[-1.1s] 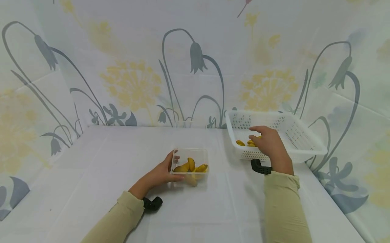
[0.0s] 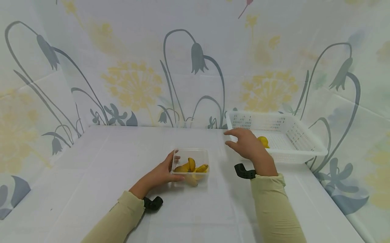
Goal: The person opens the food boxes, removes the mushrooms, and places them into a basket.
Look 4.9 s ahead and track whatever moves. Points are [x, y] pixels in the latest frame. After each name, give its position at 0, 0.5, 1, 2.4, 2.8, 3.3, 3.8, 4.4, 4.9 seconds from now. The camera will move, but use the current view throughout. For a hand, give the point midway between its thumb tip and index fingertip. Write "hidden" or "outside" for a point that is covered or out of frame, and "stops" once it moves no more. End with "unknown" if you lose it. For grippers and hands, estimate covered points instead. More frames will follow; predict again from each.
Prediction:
yellow mushroom: [202, 169] [202, 169] [202, 169] [202, 169] [202, 169] [201, 168] [201, 168] [201, 165] [203, 159]
right hand: [227, 138] [218, 143] [213, 146] [203, 164] [203, 166] [200, 167] [201, 166] [204, 161] [208, 155]

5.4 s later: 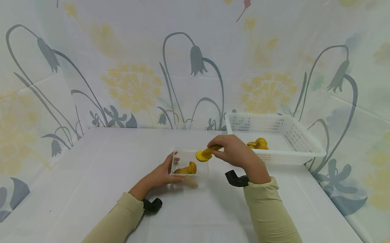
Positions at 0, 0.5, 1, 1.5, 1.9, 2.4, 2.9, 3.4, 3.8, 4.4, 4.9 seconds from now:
yellow mushroom: [207, 153] [213, 148] [223, 142] [232, 138] [239, 135] [248, 134] [263, 134] [271, 137] [276, 140] [280, 145] hidden
right hand: [211, 151] [218, 145] [229, 140] [239, 136] [247, 133] [256, 132] [270, 132] [278, 134] [283, 136] stops

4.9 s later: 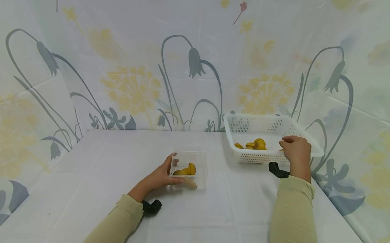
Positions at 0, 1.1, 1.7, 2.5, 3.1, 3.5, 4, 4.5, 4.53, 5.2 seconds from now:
right hand: [282, 139] [257, 133] [241, 133] [222, 140] [210, 147] [203, 152] [197, 157] [191, 163] [190, 163] [184, 169]

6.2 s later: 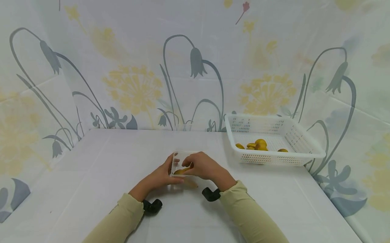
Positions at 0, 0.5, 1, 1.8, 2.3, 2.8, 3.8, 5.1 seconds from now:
yellow mushroom: [182, 173] [182, 173] [183, 172] [184, 168] [188, 162] [193, 156] [209, 143] [244, 129]
right hand: [185, 171] [183, 170] [185, 168] [190, 164] [193, 158] [198, 152] [216, 140] [251, 127]

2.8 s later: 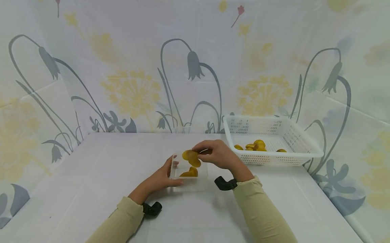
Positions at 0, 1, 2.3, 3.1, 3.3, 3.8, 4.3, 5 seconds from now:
yellow mushroom: [192, 158] [208, 144] [242, 130] [263, 129] [266, 130] [271, 134] [274, 140] [275, 143]
right hand: [197, 154] [214, 142] [249, 127] [270, 126] [273, 126] [279, 129] [279, 134] [280, 139]

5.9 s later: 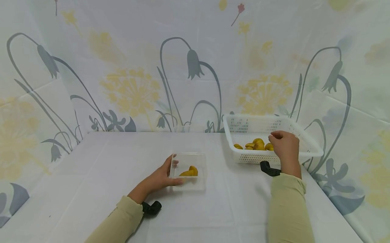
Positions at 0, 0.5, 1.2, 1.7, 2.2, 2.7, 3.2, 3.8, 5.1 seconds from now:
right hand: [272, 134] [261, 132] [246, 133] [238, 134] [225, 137] [212, 144] [205, 149] [196, 158] [185, 173]

